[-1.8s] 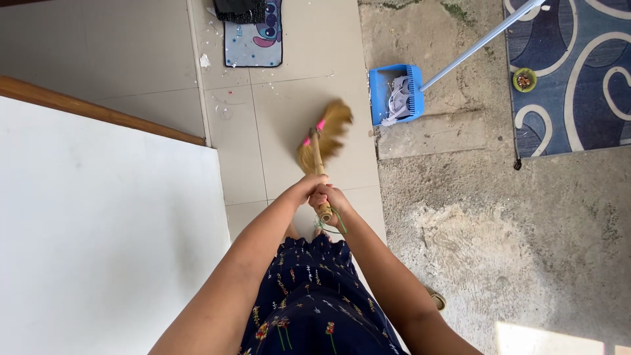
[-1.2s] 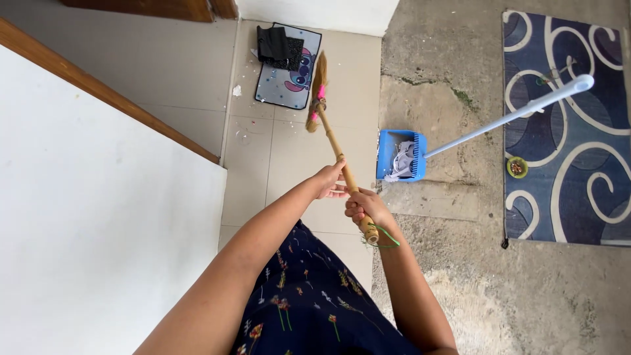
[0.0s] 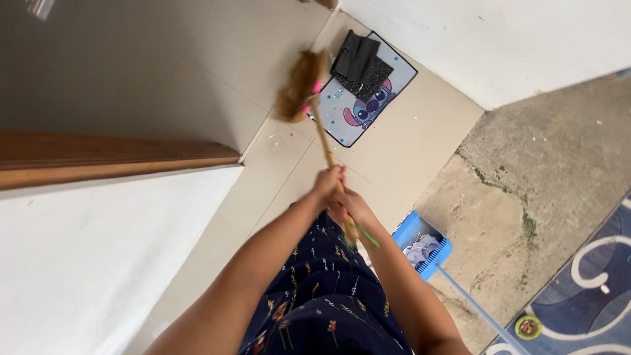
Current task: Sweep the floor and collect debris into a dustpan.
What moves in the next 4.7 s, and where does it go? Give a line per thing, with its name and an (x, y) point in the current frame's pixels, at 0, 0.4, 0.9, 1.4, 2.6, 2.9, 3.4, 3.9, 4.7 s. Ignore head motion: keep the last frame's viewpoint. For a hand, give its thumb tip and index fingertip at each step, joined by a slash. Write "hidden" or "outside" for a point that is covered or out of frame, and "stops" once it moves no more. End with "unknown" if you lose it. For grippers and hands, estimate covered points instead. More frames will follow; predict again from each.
straw broom with bamboo handle: (323, 138) (289, 107) (167, 35) outside (208, 10) (247, 42) (305, 98) (303, 108) (308, 80)
left hand: (341, 166)/(345, 171) (328, 163)/(330, 162) (223, 86)/(227, 85) (112, 13)/(119, 19) (242, 51)/(233, 46) (274, 78)/(267, 71) (314, 137)/(313, 126) (318, 165)/(311, 148) (312, 116)/(323, 122)
right hand: (333, 196)/(331, 196) (324, 210)/(318, 186) (225, 114)/(218, 99) (114, 23)/(116, 22) (235, 63)/(236, 66) (266, 91)/(265, 94) (302, 161)/(301, 163) (311, 206)/(308, 197) (321, 168)/(317, 156)

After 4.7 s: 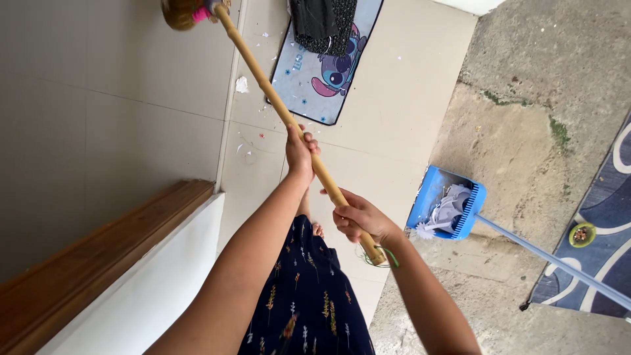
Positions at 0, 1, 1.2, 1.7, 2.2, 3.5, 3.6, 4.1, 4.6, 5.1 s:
straw broom with bamboo handle: (266, 87) (293, 92) (295, 90) (322, 86) (455, 156) (481, 278) (442, 288) (396, 293) (345, 199) (409, 281)
light blue Stitch doormat: (323, 57) (323, 57) (312, 71) (323, 76) (319, 85) (359, 33) (371, 15) (353, 111) (310, 91) (347, 162)
folded black sheet scrap: (322, 22) (322, 22) (333, 49) (313, 47) (312, 128) (318, 128) (319, 133) (319, 133) (319, 133) (396, 228)
white paper piece: (286, 27) (286, 27) (286, 27) (286, 27) (286, 27) (286, 27) (286, 27) (286, 27) (286, 27) (460, 210)
left hand: (289, 127)/(305, 128) (312, 117)/(312, 121) (311, 110)/(306, 115) (313, 84)/(313, 83) (321, 77)/(321, 82) (383, 24)/(385, 18) (394, 19)/(396, 13) (370, 109)/(369, 100) (299, 115)/(285, 99) (350, 176)/(349, 159)
right hand: (337, 208)/(323, 190) (357, 157)/(357, 155) (359, 160)/(360, 158) (417, 227)/(415, 220) outside outside outside outside (343, 233)/(345, 247) (404, 334)/(396, 336)

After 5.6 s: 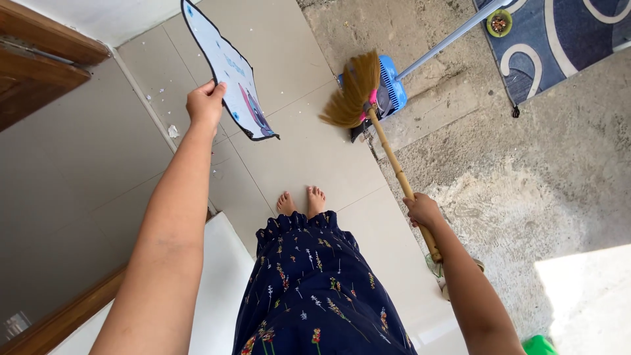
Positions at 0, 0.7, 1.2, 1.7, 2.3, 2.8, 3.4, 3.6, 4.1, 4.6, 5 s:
straw broom with bamboo handle: (389, 153) (366, 160) (394, 165) (379, 184) (389, 166) (261, 221) (258, 208) (244, 224) (331, 165) (419, 159) (391, 194)
light blue Stitch doormat: (231, 77) (297, 80) (326, 100) (318, 101) (278, 117) (177, 161) (148, 168) (149, 172) (189, 180) (261, 167) (293, 155)
folded black sheet scrap: (359, 130) (374, 116) (392, 122) (363, 102) stops
left hand: (224, 84)/(222, 78) (296, 90)/(291, 85) (323, 102)/(316, 94) (319, 107)/(314, 102) (272, 124)/(267, 124) (178, 164)/(173, 158) (146, 171)/(145, 167) (153, 177)/(153, 174) (187, 191)/(185, 185) (261, 172)/(259, 165) (279, 166)/(274, 159)
right hand: (403, 200)/(407, 205) (385, 201)/(393, 204) (405, 218)/(414, 217) (405, 221)/(414, 224) (455, 203)/(455, 200) (302, 227)/(311, 224) (320, 246)/(325, 235) (284, 242)/(295, 240) (353, 190)/(358, 193) (433, 191)/(443, 196) (433, 247)/(434, 245)

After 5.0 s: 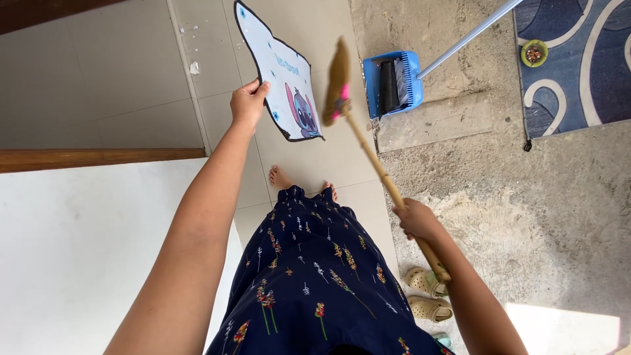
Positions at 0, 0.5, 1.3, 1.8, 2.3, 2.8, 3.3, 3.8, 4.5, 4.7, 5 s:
straw broom with bamboo handle: (368, 151) (390, 152) (379, 165) (395, 142) (393, 148) (317, 132) (347, 80) (364, 80) (314, 27) (317, 9) (315, 75)
light blue Stitch doormat: (284, 79) (267, 88) (266, 102) (243, 108) (248, 108) (288, 30) (296, 24) (283, 15) (298, 45) (295, 26) outside
left hand: (268, 84)/(266, 78) (264, 93)/(261, 86) (254, 104)/(253, 99) (234, 109)/(234, 103) (242, 102)/(239, 97) outside outside outside (292, 17)/(289, 12) (291, 7)/(289, 1) outside
right hand: (392, 209)/(395, 211) (403, 195)/(409, 201) (398, 213)/(406, 216) (417, 215)/(425, 205) (419, 216)/(418, 210) (375, 238)/(377, 213) (394, 221)/(404, 189) (397, 194)/(406, 167) (343, 96)/(337, 94) (324, 74)/(322, 78) (324, 110)/(325, 113)

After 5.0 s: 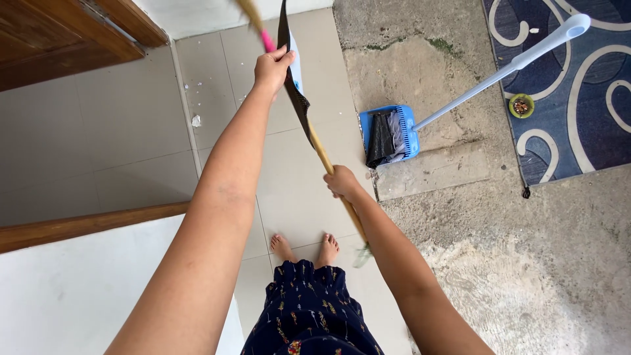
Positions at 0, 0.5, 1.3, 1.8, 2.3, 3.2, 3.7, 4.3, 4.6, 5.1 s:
straw broom with bamboo handle: (315, 140) (305, 93) (361, 90) (336, 130) (314, 172) (297, 126) (293, 87) (301, 101) (297, 98) (285, 104)
light blue Stitch doormat: (294, 74) (286, 80) (246, 82) (266, 86) (258, 104) (264, 139) (249, 124) (231, 100) (237, 98) (236, 126)
left hand: (293, 54)/(287, 45) (280, 53)/(276, 47) (209, 31)/(209, 31) (225, 30)/(230, 35) (247, 70)/(249, 66) (252, 98)/(259, 99) (232, 99)/(239, 102) (212, 64)/(220, 64) (204, 63)/(215, 62) (196, 84)/(205, 80)
right hand: (325, 174)/(326, 176) (320, 167)/(322, 167) (369, 169)/(373, 168) (353, 219)/(356, 224) (347, 240)/(353, 241) (336, 181)/(337, 181) (308, 137)/(302, 126) (323, 150)/(318, 146) (313, 141)/(315, 144) (291, 127)/(294, 113)

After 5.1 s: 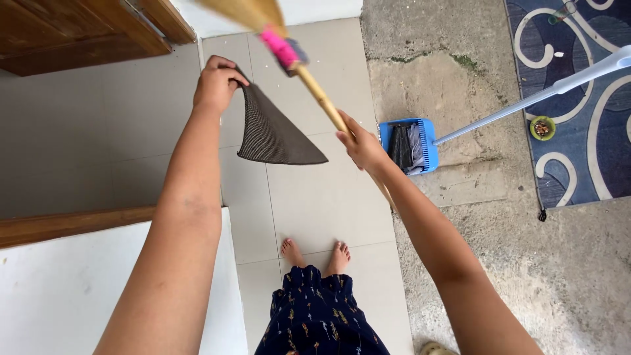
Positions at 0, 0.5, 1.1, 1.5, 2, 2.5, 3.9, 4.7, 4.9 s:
straw broom with bamboo handle: (330, 110) (347, 132) (372, 164) (389, 114) (355, 189) (350, 223) (315, 286) (383, 177) (345, 173)
light blue Stitch doormat: (271, 128) (264, 127) (287, 122) (240, 121) (234, 93) (246, 110) (253, 138) (286, 168) (302, 180)
left hand: (236, 83)/(246, 80) (253, 80)/(263, 80) (250, 77)/(252, 75) (225, 63)/(224, 66) (222, 61)/(217, 65) (222, 93)/(220, 94) (242, 144)/(243, 146) (274, 187)/(277, 185) (261, 223)/(259, 223)
right hand: (335, 134)/(336, 119) (351, 147)/(353, 144) (370, 166)/(368, 169) (393, 135)/(370, 135) (348, 197)/(352, 204) (363, 269)/(367, 270) (347, 310)/(339, 297) (410, 231)/(412, 214) (375, 217)/(372, 209)

